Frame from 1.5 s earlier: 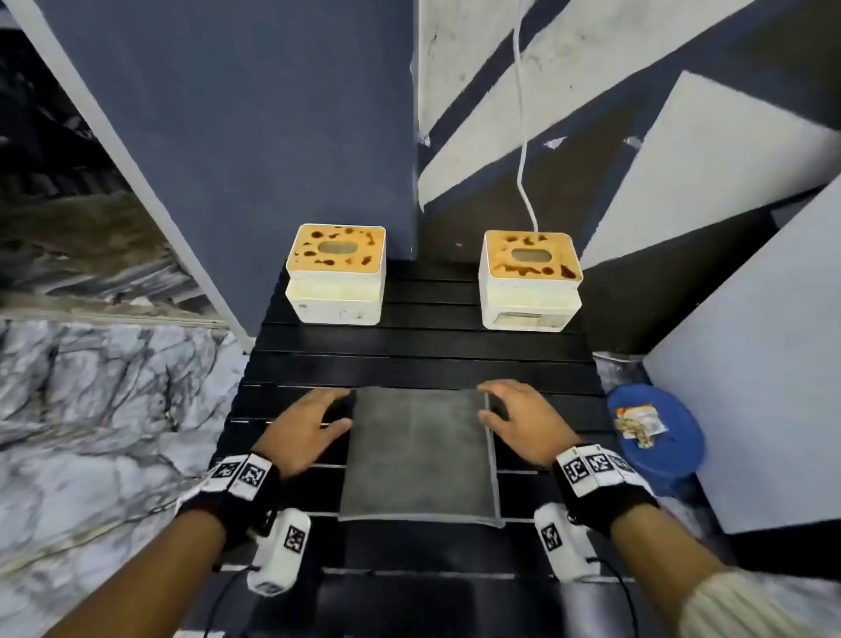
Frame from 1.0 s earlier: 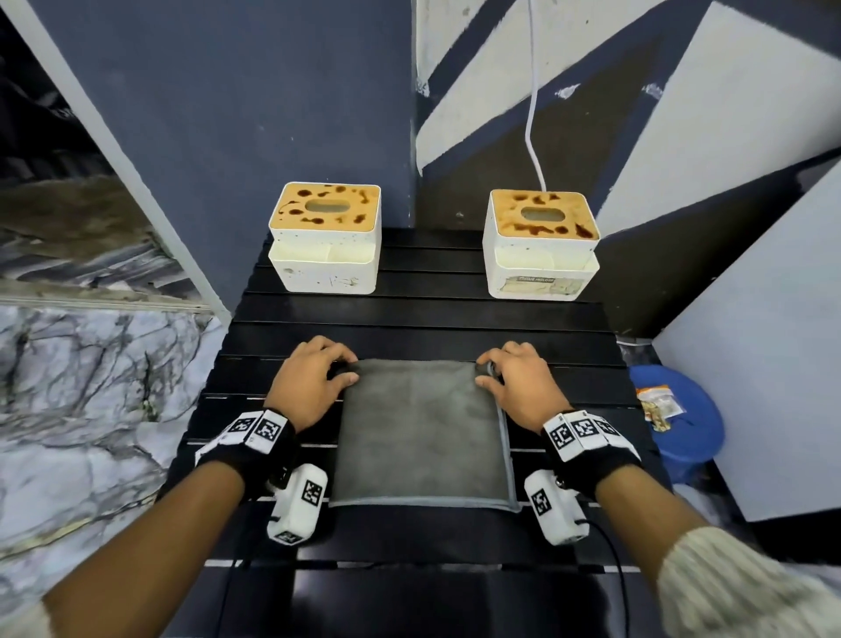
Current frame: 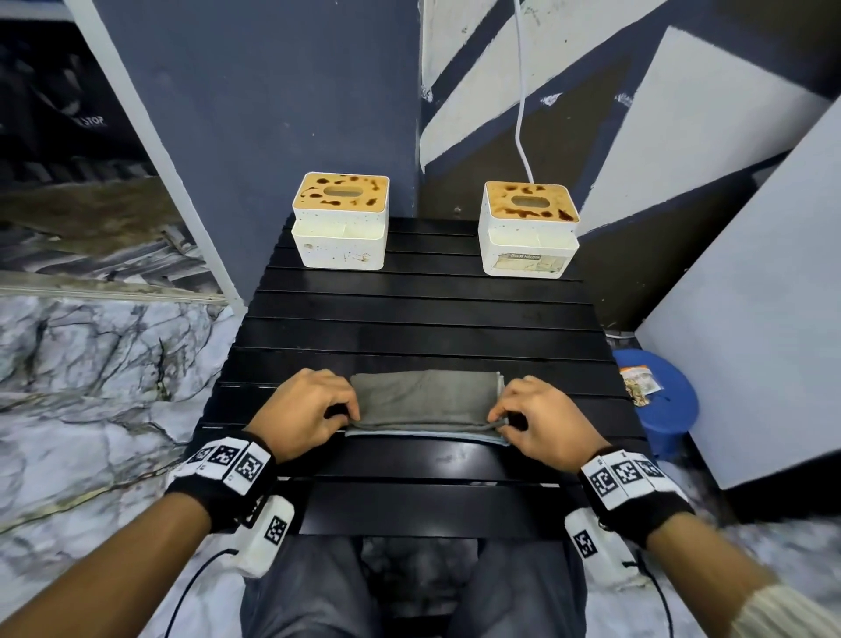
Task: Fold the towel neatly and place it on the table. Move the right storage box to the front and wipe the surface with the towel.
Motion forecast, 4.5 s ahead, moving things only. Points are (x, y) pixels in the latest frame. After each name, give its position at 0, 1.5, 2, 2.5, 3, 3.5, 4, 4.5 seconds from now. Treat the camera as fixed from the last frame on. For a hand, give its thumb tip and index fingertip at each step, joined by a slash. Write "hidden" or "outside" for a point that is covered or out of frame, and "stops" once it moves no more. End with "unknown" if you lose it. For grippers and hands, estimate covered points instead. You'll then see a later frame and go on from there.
gray towel: (426, 404) (460, 387) (471, 403) (475, 402) (478, 399) (542, 438) stops
left hand: (345, 427)/(354, 425) (378, 355)/(394, 352) (491, 373)/(504, 363) (462, 352)/(465, 347) (374, 389)/(378, 383) (381, 400)/(384, 393) (445, 299)/(443, 258) (500, 257)/(490, 212)
right hand: (496, 432)/(486, 425) (371, 407)/(383, 397) (499, 412)/(519, 411) (487, 402)/(491, 373) (436, 423)/(440, 395) (500, 464)/(497, 430) (545, 306)/(563, 269) (556, 251)/(576, 217)

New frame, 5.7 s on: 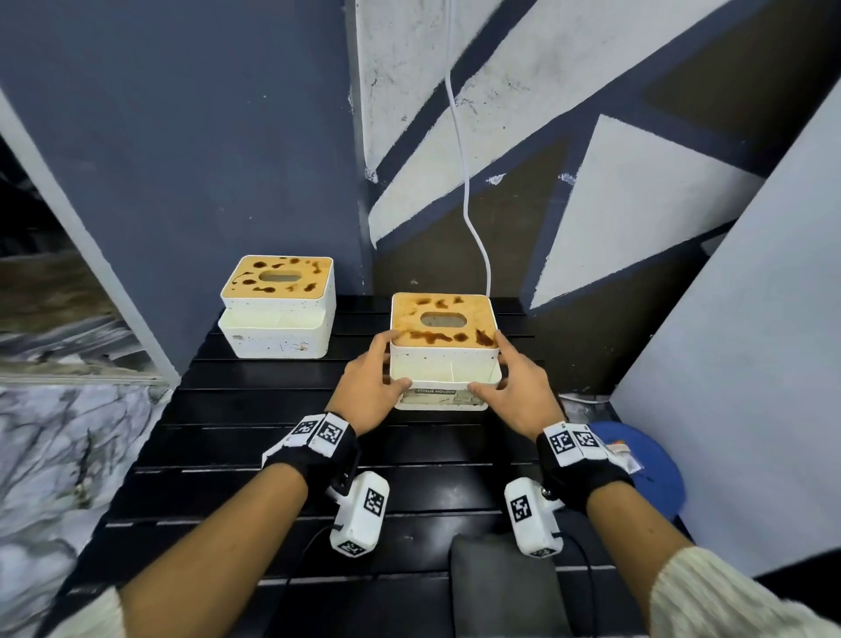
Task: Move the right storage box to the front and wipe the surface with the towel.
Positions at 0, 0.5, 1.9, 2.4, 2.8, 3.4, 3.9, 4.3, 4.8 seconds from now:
gray towel: (507, 588) (507, 588) (507, 588) (491, 573) (457, 467) (406, 445) (407, 435) (413, 466) (406, 467)
white storage box with wooden lid: (444, 351) (382, 429) (356, 496) (356, 496) (356, 496) (362, 485) stops
left hand: (408, 380)/(401, 332) (342, 478)/(319, 390) (303, 568)/(284, 457) (300, 566)/(284, 458) (299, 452)/(273, 400) (332, 434)/(304, 392) (335, 435)/(312, 399) (334, 432)/(305, 396) (333, 433)/(303, 395)
right hand: (465, 386)/(490, 327) (413, 479)/(451, 393) outside/(459, 527) (440, 628)/(471, 538) (407, 473)/(459, 414) (401, 466)/(406, 405) (405, 463)/(404, 400) (408, 499)/(404, 429) (393, 503)/(401, 435)

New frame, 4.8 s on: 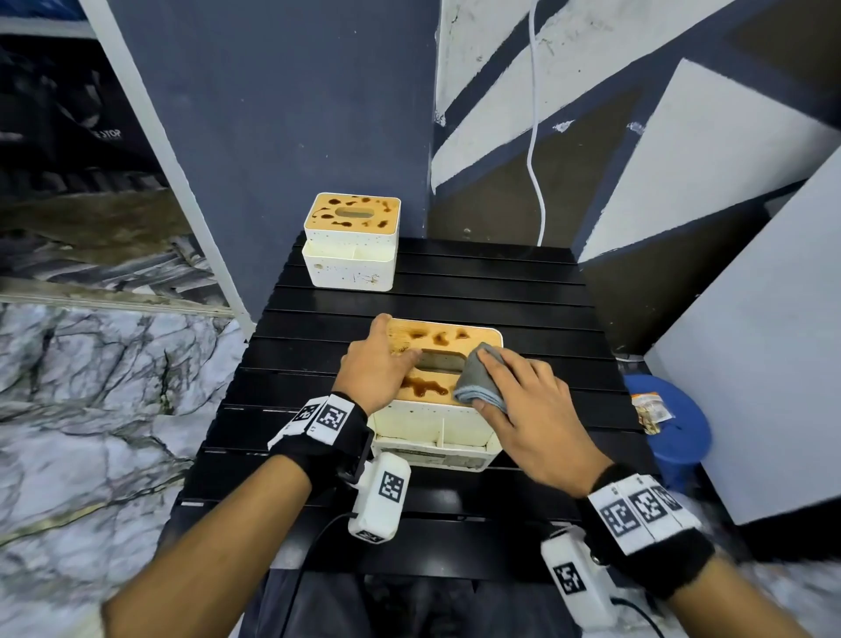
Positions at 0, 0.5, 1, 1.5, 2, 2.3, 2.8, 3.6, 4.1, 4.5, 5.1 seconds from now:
gray towel: (480, 376) (482, 376) (480, 362) (479, 335) (484, 364) (473, 374) (477, 403) (461, 375) (459, 371) (463, 389) (465, 381)
white storage box with wooden lid: (436, 393) (439, 391) (439, 393) (439, 393) (423, 399) (415, 402) (436, 393) stops
left hand: (415, 345)/(386, 314) (415, 344)/(387, 316) (417, 346)/(387, 316) (417, 345)/(396, 313) (401, 337)/(370, 299) (405, 368)/(345, 341) (430, 354)/(382, 315) (428, 349)/(410, 326) (433, 348)/(411, 326) (430, 349)/(412, 328) (437, 349)/(415, 328)
right hand: (475, 397)/(479, 347) (481, 400)/(481, 345) (479, 384)/(479, 331) (479, 349)/(476, 305) (483, 382)/(490, 336) (472, 403)/(477, 353) (479, 426)/(465, 375) (459, 397)/(461, 342) (459, 393)/(459, 338) (466, 412)/(463, 354) (466, 402)/(465, 346)

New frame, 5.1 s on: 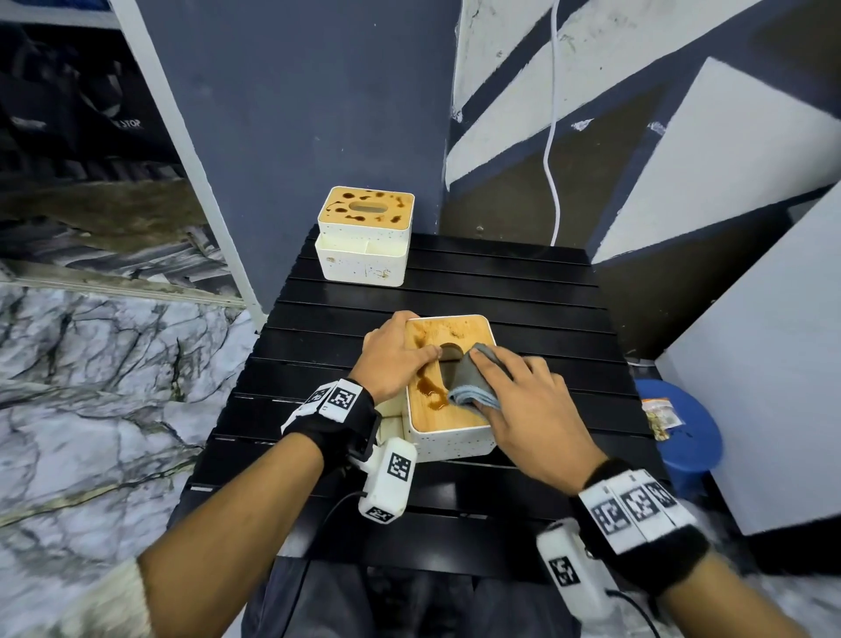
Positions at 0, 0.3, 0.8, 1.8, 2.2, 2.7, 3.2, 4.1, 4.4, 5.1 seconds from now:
gray towel: (473, 379) (469, 364) (471, 365) (473, 340) (482, 378) (477, 356) (494, 367) (472, 386) (473, 361) (475, 380)
left hand: (446, 346)/(424, 324) (439, 346)/(423, 323) (440, 346)/(427, 324) (444, 350)/(435, 326) (446, 353)/(435, 327) (452, 380)/(430, 335) (436, 378)/(446, 321) (414, 360)/(387, 316) (414, 356)/(391, 316) (417, 355)/(395, 320)
right hand: (474, 400)/(474, 344) (468, 382)/(472, 330) (457, 376)/(470, 332) (461, 351)/(478, 309) (469, 390)/(483, 341) (466, 364)/(483, 322) (482, 379)/(483, 334) (461, 402)/(474, 365) (466, 372)/(477, 329) (464, 394)/(474, 345)

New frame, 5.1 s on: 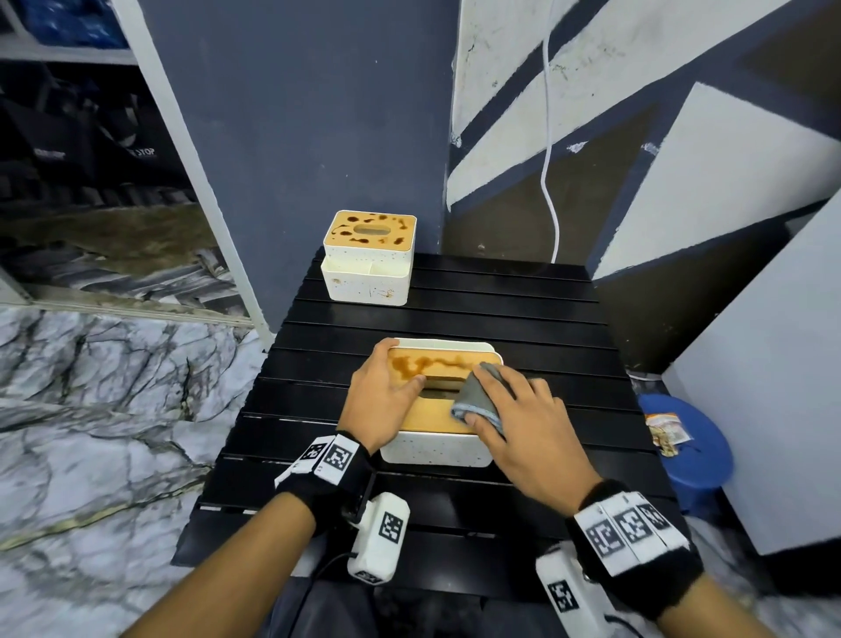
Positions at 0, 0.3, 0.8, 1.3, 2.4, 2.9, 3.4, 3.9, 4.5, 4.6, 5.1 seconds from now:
gray towel: (477, 399) (477, 373) (476, 382) (479, 383) (456, 392) (455, 383) (452, 364) (451, 358) (453, 356) stops
white storage box with wooden lid: (440, 401) (443, 402) (442, 406) (434, 404) (438, 414) (443, 414) stops
left hand: (421, 374)/(399, 339) (420, 373)/(402, 338) (421, 377)/(403, 338) (412, 364)/(386, 316) (422, 369)/(398, 330) (424, 369)/(402, 331) (422, 369)/(402, 330) (422, 369)/(405, 331) (423, 370)/(406, 331) (424, 370)/(408, 330) (426, 373)/(413, 331)
right hand: (467, 412)/(476, 364) (468, 383)/(479, 341) (468, 396)/(473, 350) (471, 394)/(480, 352) (448, 407)/(457, 360) (451, 397)/(459, 350) (450, 375)/(456, 334) (450, 368)/(456, 326) stops

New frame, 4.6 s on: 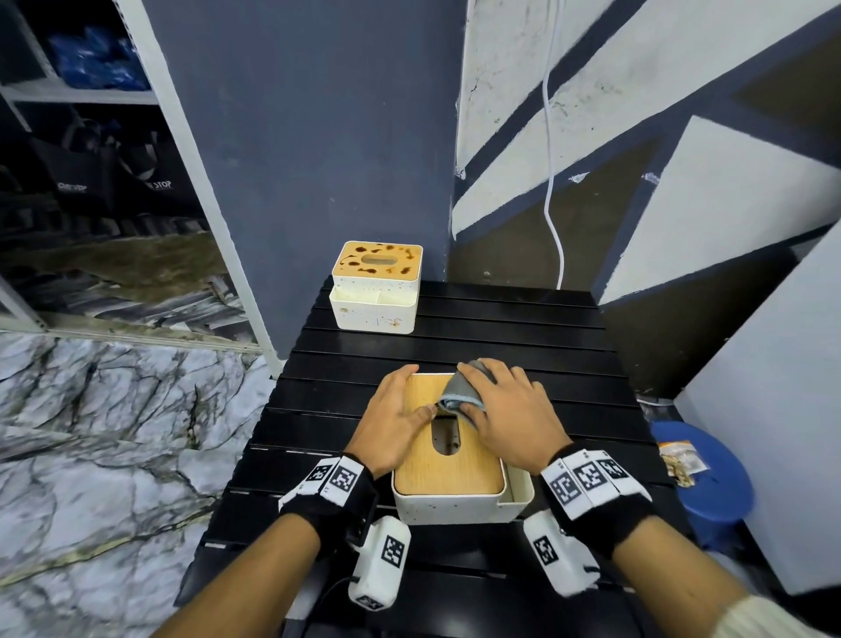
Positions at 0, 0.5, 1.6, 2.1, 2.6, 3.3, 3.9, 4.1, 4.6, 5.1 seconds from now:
gray towel: (461, 389) (465, 388) (504, 385) (500, 396) (445, 455) (455, 432) (461, 418) (461, 447) (438, 435) (439, 433)
white storage box with wooden lid: (456, 447) (454, 451) (437, 435) (423, 433) (416, 437) stops
left hand: (431, 402)/(415, 361) (433, 405)/(420, 362) (479, 402)/(458, 360) (432, 382)/(426, 357) (407, 380)/(399, 351) (408, 379)/(403, 350) (411, 377)/(408, 349) (406, 376)/(408, 348) (398, 370)/(406, 350) (405, 373)/(414, 353)
right hand: (460, 401)/(461, 359) (463, 396)/(464, 357) (495, 378)/(489, 355) (490, 404)/(478, 365) (438, 476)/(431, 416) (452, 442)/(446, 396) (457, 426)/(456, 383) (455, 456)/(457, 406) (431, 447)/(432, 401) (433, 441)/(431, 398)

